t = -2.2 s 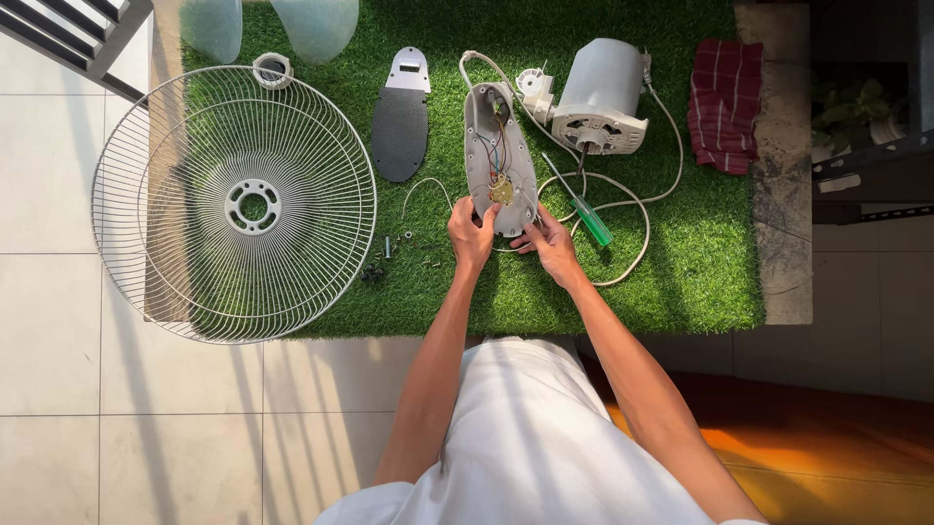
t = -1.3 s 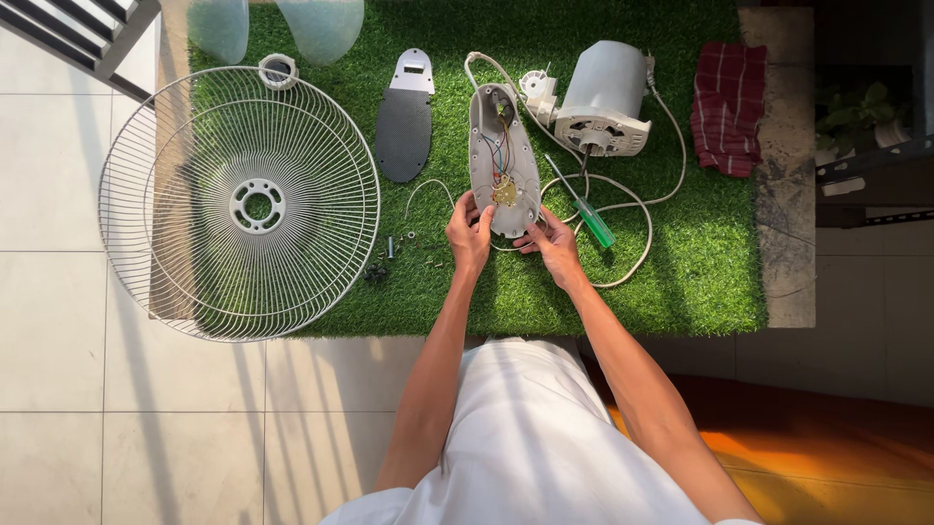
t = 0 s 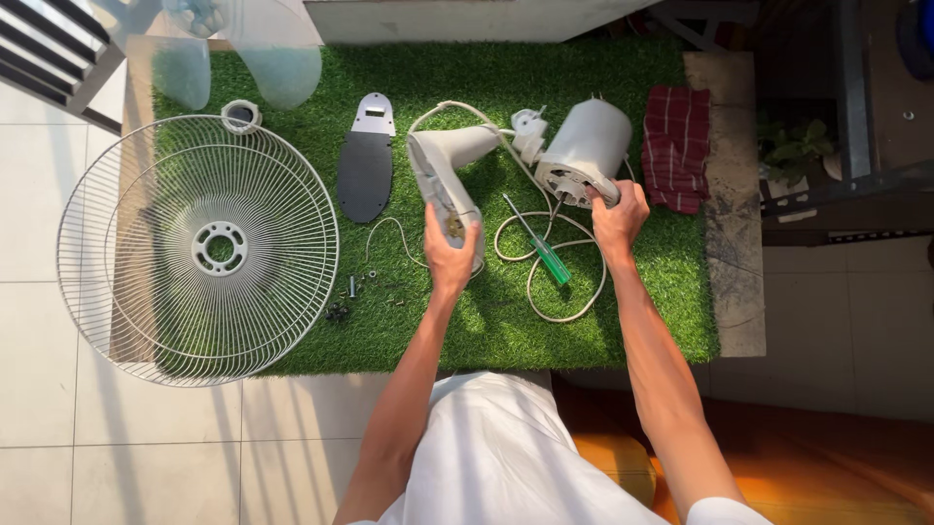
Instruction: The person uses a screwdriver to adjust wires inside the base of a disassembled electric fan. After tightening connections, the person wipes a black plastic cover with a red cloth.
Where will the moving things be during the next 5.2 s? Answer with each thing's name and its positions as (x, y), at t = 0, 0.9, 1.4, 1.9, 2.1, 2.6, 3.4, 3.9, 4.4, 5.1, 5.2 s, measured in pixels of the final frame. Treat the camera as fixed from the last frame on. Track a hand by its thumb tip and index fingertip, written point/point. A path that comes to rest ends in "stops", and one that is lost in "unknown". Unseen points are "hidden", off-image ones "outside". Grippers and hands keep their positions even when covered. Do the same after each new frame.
white fan base housing: (445, 187) (466, 206) (466, 206) (466, 206) (466, 206) (466, 206) (466, 206) (463, 202) (465, 201) (469, 211) (470, 208)
white fan motor: (584, 153) (605, 173) stops
left hand: (477, 224)/(427, 202) (453, 271)/(452, 259) (456, 273)/(455, 262) (453, 273)/(455, 263) (451, 270)/(454, 265) (471, 290)/(459, 266) (472, 293)/(461, 264) (475, 289)/(463, 265) (469, 274)/(462, 261) (455, 233)/(450, 226) (457, 232)/(469, 226)
right hand: (588, 190)/(608, 189) (586, 277)/(605, 255) (589, 277)/(606, 256) (599, 273)/(608, 257) (601, 272)/(607, 260) (602, 277)/(606, 260) (564, 238)/(563, 232) (479, 233)/(495, 207) (483, 232)/(496, 206) (499, 243)/(503, 218) (504, 241)/(503, 218)

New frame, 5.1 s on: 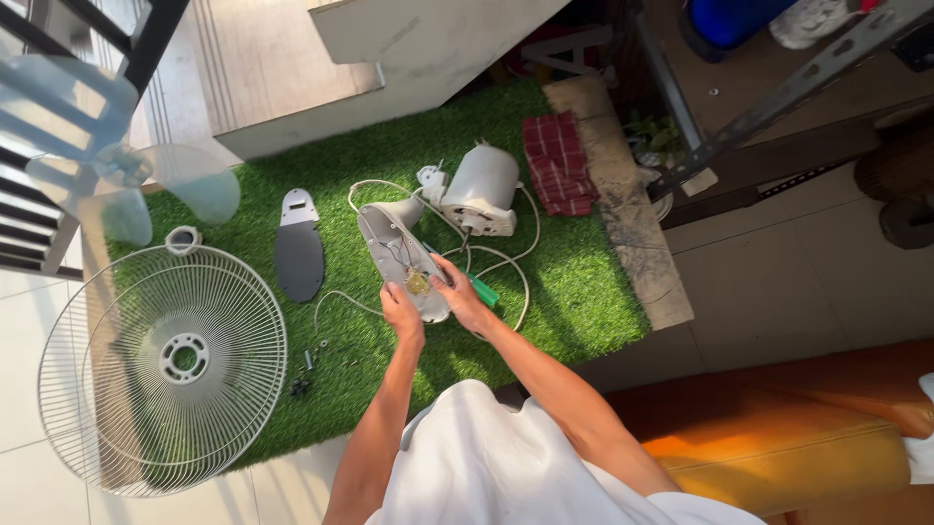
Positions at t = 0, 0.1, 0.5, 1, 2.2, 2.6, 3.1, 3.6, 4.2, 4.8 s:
white fan base housing: (403, 260) (403, 257) (403, 260) (405, 266) (423, 274) stops
green-handled screwdriver: (479, 286) (479, 286) (479, 286) (464, 263) (460, 286) (464, 292) (481, 287) stops
left hand: (391, 281)/(389, 278) (391, 280)/(404, 272) (382, 279)/(394, 286) (382, 288)/(380, 280) (401, 301)/(401, 289) (398, 303)/(397, 288) (416, 311)/(414, 296) (426, 314)/(421, 300) stops
right hand: (430, 279)/(430, 257) (433, 276)/(431, 256) (444, 276)/(448, 263) (470, 274)/(471, 260) (445, 293)/(447, 290) (446, 298)/(448, 296) (460, 291)/(464, 279) (447, 307)/(462, 290) stops

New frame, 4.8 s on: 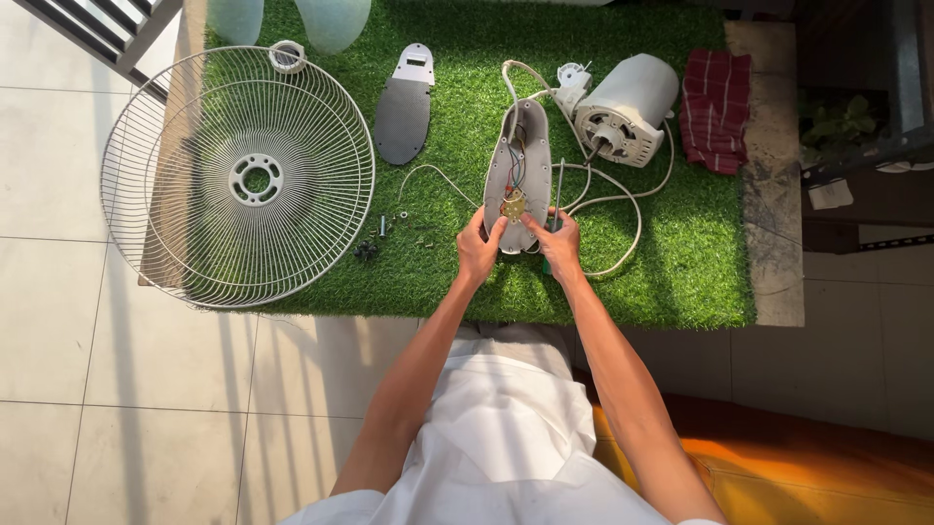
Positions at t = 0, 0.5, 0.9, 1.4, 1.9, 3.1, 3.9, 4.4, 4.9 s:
green-handled screwdriver: (556, 216) (555, 216) (563, 217) (588, 236) (561, 253) (532, 271) stops
small screw: hidden hidden hidden (479, 229) (503, 213) (508, 222) (511, 222) hidden hidden
left hand: (504, 222)/(497, 208) (411, 242)/(415, 226) (414, 241)/(414, 235) (476, 228)/(475, 217) (515, 225)/(509, 218) (509, 230)/(507, 222) (513, 229)/(509, 221) (511, 256)/(511, 246) (533, 332)/(521, 279)
right hand: (522, 218)/(536, 216) (525, 216)/(537, 212) (537, 214)/(543, 209) (569, 228)/(569, 219) (547, 267)/(551, 248) (527, 289)/(528, 253) (530, 283)/(528, 250) (523, 280)/(523, 251) (526, 273)/(525, 257)

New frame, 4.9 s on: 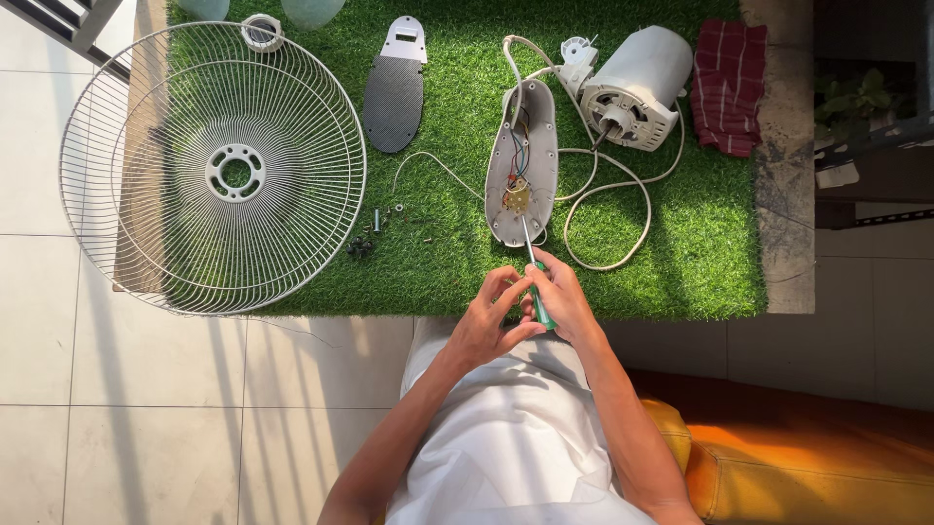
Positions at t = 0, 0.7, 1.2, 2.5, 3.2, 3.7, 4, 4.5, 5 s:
white fan base housing: (521, 162) (521, 162) (521, 162) (521, 162) (521, 162) (521, 162) (521, 162) (509, 140) (508, 137)
green-handled screwdriver: (536, 273) (558, 269) (552, 266) (512, 282) (515, 249) (496, 212) (470, 207) (455, 222) (452, 244)
left hand: (542, 334)/(529, 279) (526, 231)/(516, 222) (500, 238)/(507, 230) (460, 231)/(467, 225) (489, 241)/(487, 208) (481, 265)/(477, 234) (457, 261)/(451, 231) (434, 268)/(428, 244) (433, 284)/(426, 263)
right hand: (530, 269)/(527, 251) (555, 268)/(553, 251) (547, 274)/(544, 252) (518, 304)/(509, 270) (509, 270)/(510, 246) (493, 235)/(497, 207) (553, 181)/(572, 160) (534, 163)/(527, 146) (531, 169)/(519, 157)

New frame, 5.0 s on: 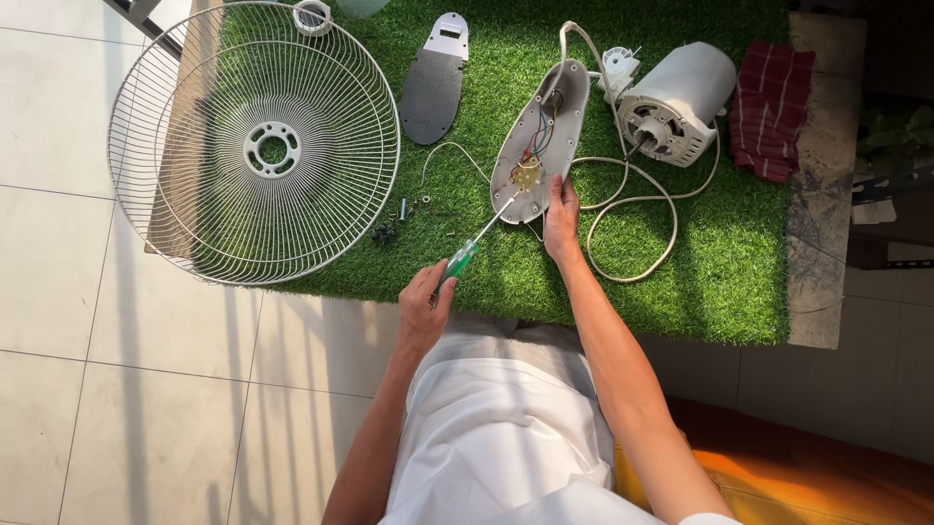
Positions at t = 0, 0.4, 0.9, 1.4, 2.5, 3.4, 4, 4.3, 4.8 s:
green-handled screwdriver: (474, 244) (478, 242) (480, 240) (492, 228) (516, 219) (524, 230) (519, 229) (522, 223) (522, 218)
left hand: (452, 280)/(447, 259) (455, 278)/(450, 257) (458, 275)/(452, 254) (480, 268)/(474, 245) (510, 253)/(511, 234) (516, 279)/(536, 261) (524, 257)/(514, 236) (501, 267)/(518, 248) (525, 252)/(516, 233)

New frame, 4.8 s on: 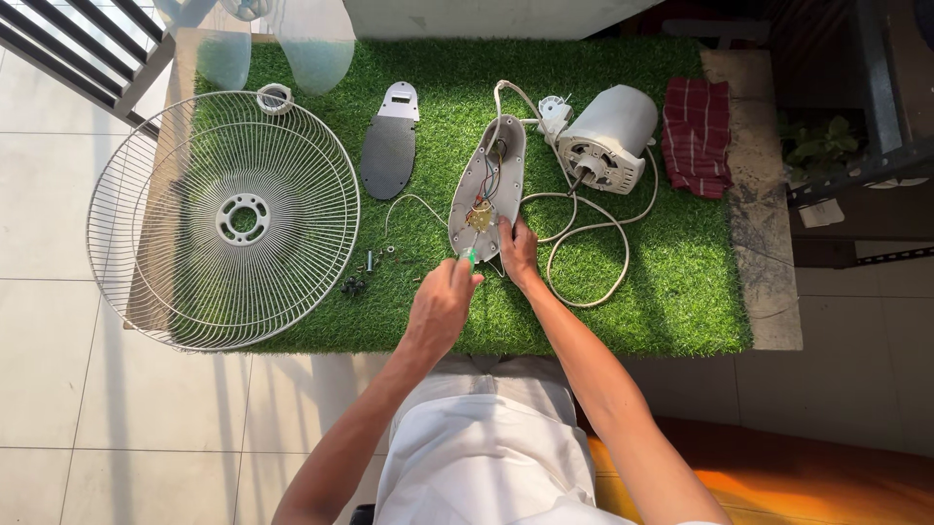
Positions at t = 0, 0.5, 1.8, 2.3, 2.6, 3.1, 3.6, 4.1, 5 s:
green-handled screwdriver: (471, 251) (474, 250) (462, 254) (461, 254) (462, 255) (460, 256) (453, 249) (456, 237) (454, 246)
left hand: (478, 282)/(467, 265) (488, 289)/(477, 255) (438, 282)/(454, 252) (459, 279)/(456, 268) (462, 287)/(460, 261) (464, 277)/(450, 277) (464, 264)/(440, 241) (453, 268)/(452, 240) (464, 262)/(447, 233)

